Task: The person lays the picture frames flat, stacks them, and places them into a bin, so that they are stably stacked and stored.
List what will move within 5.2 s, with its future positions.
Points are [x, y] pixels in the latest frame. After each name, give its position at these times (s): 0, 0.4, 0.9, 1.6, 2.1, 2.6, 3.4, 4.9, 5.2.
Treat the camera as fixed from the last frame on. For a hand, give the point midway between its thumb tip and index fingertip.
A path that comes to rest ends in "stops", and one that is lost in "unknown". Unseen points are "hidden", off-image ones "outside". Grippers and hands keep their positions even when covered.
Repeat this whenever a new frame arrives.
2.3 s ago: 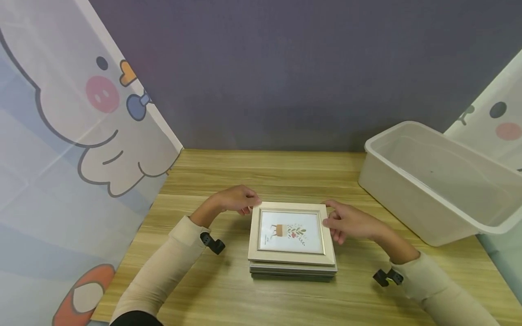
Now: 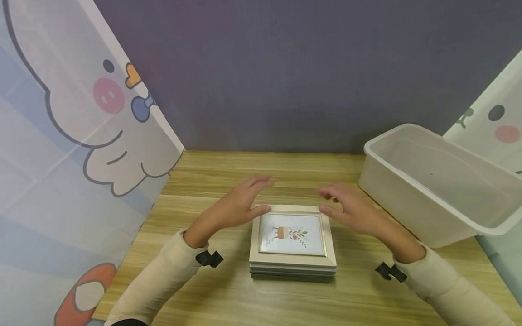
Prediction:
white plastic bin: [440, 186] [440, 186] [440, 186] [440, 186] [440, 186] [440, 186] [436, 184] [397, 176] [384, 174]
left hand: [272, 197] [261, 208] [257, 219] stops
right hand: [321, 203] [319, 212] [328, 214] [328, 224] [330, 218] [378, 174] [415, 178] [384, 183] [374, 182]

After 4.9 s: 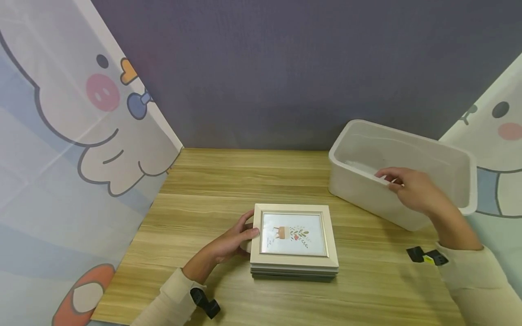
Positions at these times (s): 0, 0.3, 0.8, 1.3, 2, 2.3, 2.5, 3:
white plastic bin: [400, 175] [387, 172] [377, 169] stops
right hand: [387, 181] [376, 181] [370, 179] [372, 182] [332, 222] [330, 226] [329, 231] unknown

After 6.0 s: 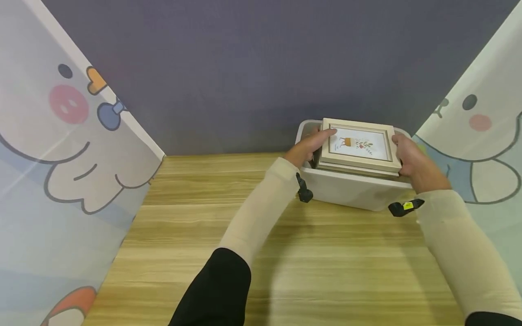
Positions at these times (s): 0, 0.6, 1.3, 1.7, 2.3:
stack of cream picture frames: hidden [355, 154] [350, 160] [347, 164] [348, 164]

